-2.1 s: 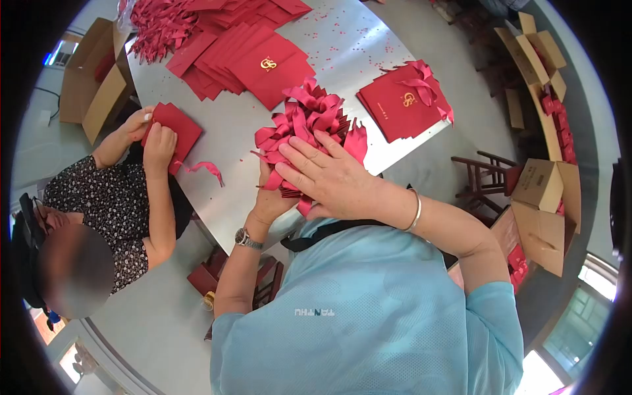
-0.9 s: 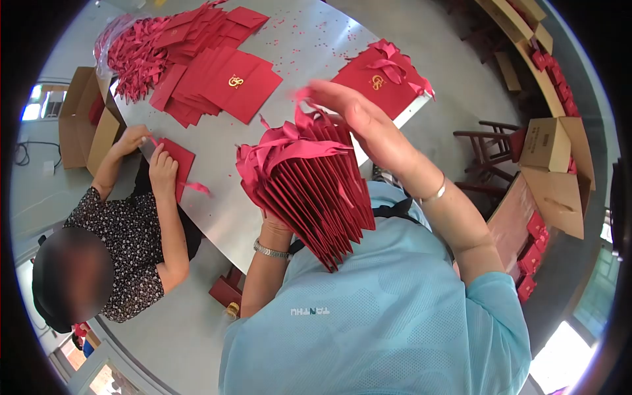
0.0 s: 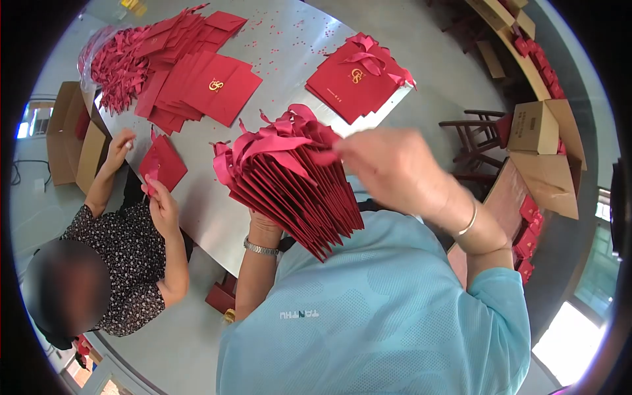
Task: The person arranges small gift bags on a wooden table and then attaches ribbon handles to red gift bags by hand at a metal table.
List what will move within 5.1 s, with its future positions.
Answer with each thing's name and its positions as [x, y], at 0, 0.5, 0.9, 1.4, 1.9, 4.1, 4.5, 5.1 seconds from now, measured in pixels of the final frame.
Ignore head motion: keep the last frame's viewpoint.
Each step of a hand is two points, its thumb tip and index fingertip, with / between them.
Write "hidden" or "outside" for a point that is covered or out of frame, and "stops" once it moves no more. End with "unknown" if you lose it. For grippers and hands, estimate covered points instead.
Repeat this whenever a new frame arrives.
stack of red gift bags with ribbon handles: hidden [299, 163] [375, 126] [527, 141] [516, 127] [540, 21] [548, 36] [552, 63]
right hand: [347, 163]/[343, 148] [342, 124]/[344, 102] [394, 125]/[386, 105] [511, 149]/[491, 138] [510, 127]/[499, 121] unknown

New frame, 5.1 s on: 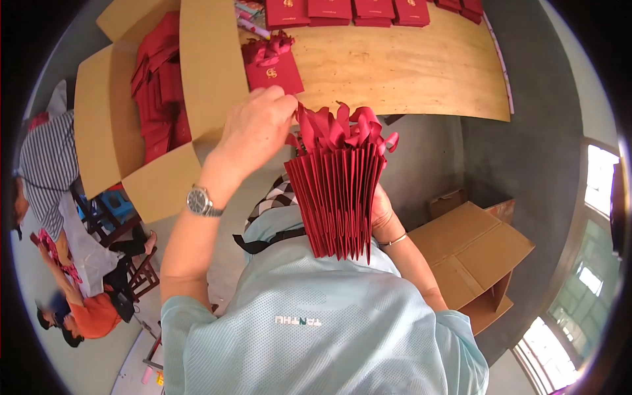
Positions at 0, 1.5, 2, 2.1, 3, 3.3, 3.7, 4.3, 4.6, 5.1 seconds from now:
stack of red gift bags with ribbon handles: [337, 188] [491, 42] [441, 14] [439, 14] [439, 16] [439, 16] [439, 16] [442, 17] [443, 10] [441, 16]
red gift bag with ribbon handles: hidden [416, 6] [416, 6] [416, 6] [416, 6] [415, 25] [420, 12] [413, 7] outside [414, 6]
left hand: [286, 116]/[290, 109] [465, 48]/[443, 44] [415, 66]/[382, 53] [414, 66]/[381, 54] [415, 68]/[382, 53] [412, 62]/[385, 50] [411, 32]/[401, 32] [405, 15]/[403, 19] [410, 8]/[408, 10] [408, 15]/[404, 16]
right hand: [365, 170]/[340, 163] [494, 45]/[485, 47] [441, 14]/[438, 17] [441, 13]/[437, 17] [451, 43]/[452, 43] [421, 50]/[421, 44] [423, 32]/[423, 29] [450, 30]/[441, 33] [449, 23]/[444, 25] [444, 29]/[441, 31]

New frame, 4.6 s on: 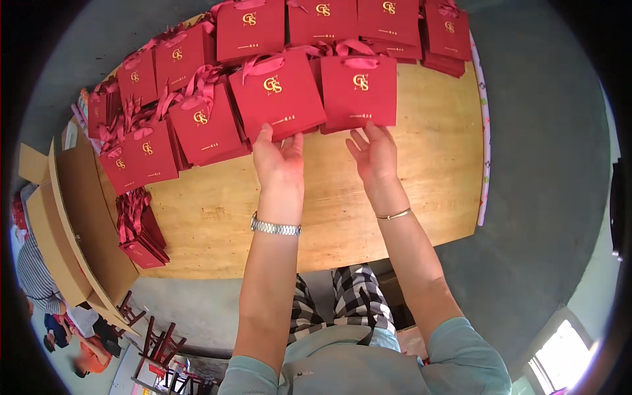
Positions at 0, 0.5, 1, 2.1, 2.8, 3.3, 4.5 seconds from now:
red gift bag with ribbon handles: [278, 95] [281, 106] [274, 90] [275, 115] [266, 112] stops
red gift bag with ribbon handles: [359, 92] [358, 108] [353, 85] [348, 137] [348, 137] [348, 137] [359, 139]
left hand: [265, 123]/[270, 119] [275, 127]/[274, 125] [278, 114]/[277, 111] [280, 135]/[279, 131] [276, 125]/[264, 125] [278, 124]/[268, 126] [334, 152]/[323, 142]
right hand: [369, 121]/[364, 118] [362, 131]/[358, 129] [352, 117]/[350, 116] [340, 155]/[346, 139] [246, 93]/[267, 79] [246, 85]/[263, 75] [379, 137]/[390, 129]

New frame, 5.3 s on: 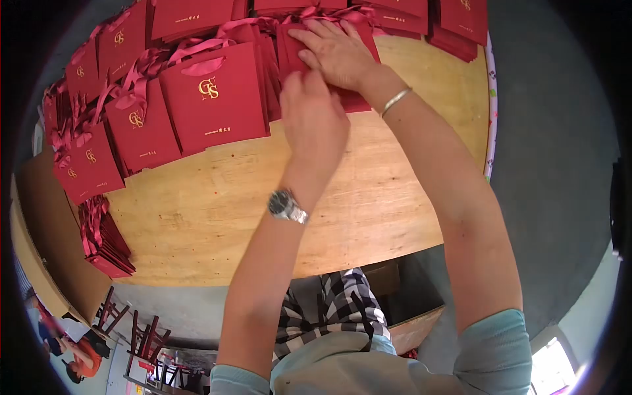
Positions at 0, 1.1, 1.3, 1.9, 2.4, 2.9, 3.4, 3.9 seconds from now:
red gift bag with ribbon handles: [331, 61] [313, 59] [313, 59] hidden hidden hidden hidden hidden
left hand: [331, 95]/[314, 74] [247, 330]/[232, 319] [240, 353]/[227, 345] [182, 377]/[179, 371] [193, 383]/[195, 378] [199, 388]/[205, 385] [188, 394]/[192, 392] outside
right hand: [302, 53]/[294, 30] [334, 44]/[306, 11] [376, 141]/[361, 106] [234, 343]/[231, 329] [150, 356]/[149, 350] [140, 368]/[140, 363] stops

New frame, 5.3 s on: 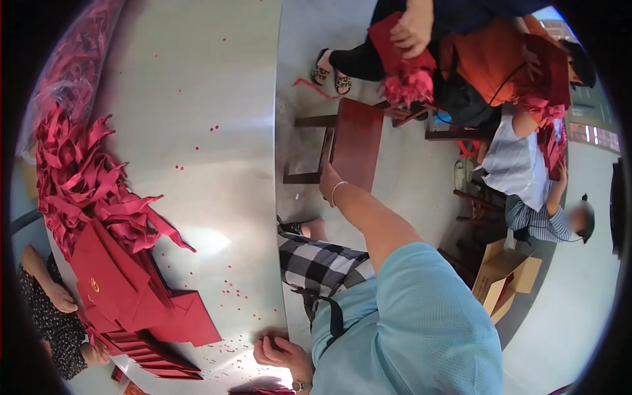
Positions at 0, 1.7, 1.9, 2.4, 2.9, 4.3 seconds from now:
dark red wooden stool: [354, 144] [330, 179] [329, 180] [335, 185] [334, 180] hidden
left hand: [274, 339]/[264, 338] [275, 334]/[265, 331] [282, 333]/[271, 330] [273, 334]/[264, 333] [271, 340]/[263, 340] [257, 354]/[253, 354]
right hand: [329, 193]/[328, 185] [306, 231]/[304, 223] [307, 232]/[304, 224] [300, 228]/[301, 225] [318, 191]/[306, 173] [324, 166]/[313, 181]

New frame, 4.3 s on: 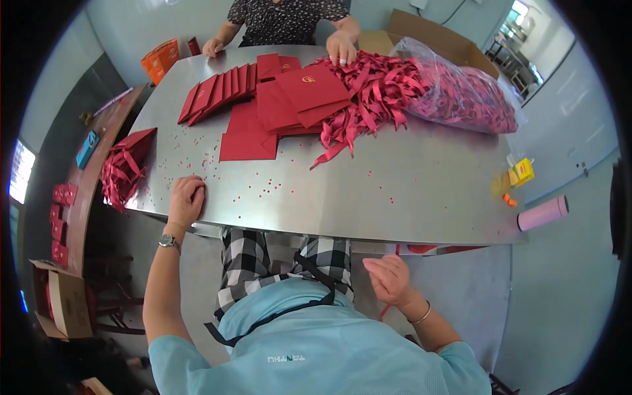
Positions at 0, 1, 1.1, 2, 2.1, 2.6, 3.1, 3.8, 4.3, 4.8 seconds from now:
pile of flat red gift bags without handles: [304, 99] [304, 99] [304, 99] [295, 102] [290, 104] [291, 107] [287, 113] stops
flat red gift bag with gold logo: [312, 87] hidden hidden [301, 89] [295, 89] [297, 111] [293, 156] [324, 184] [316, 160] [301, 152]
pink ribbon handle: hidden hidden hidden hidden hidden hidden [344, 159] [373, 133] [359, 133] [342, 128]
left hand: [200, 189]/[201, 185] [209, 193]/[206, 187] [204, 192]/[204, 186] [257, 151]/[261, 139] [266, 136]/[268, 125] [285, 98]/[280, 87] [292, 143]/[300, 128] [319, 164]/[325, 151] [307, 149]/[310, 138] [296, 150]/[298, 132]
right hand: [373, 272]/[368, 261] [370, 212]/[371, 217] [373, 212]/[374, 217] [319, 102]/[338, 85] [314, 107]/[333, 84] [311, 127]/[326, 99] [361, 152]/[354, 146] [377, 134]/[374, 131] [337, 148]/[342, 142] [321, 150]/[324, 144]

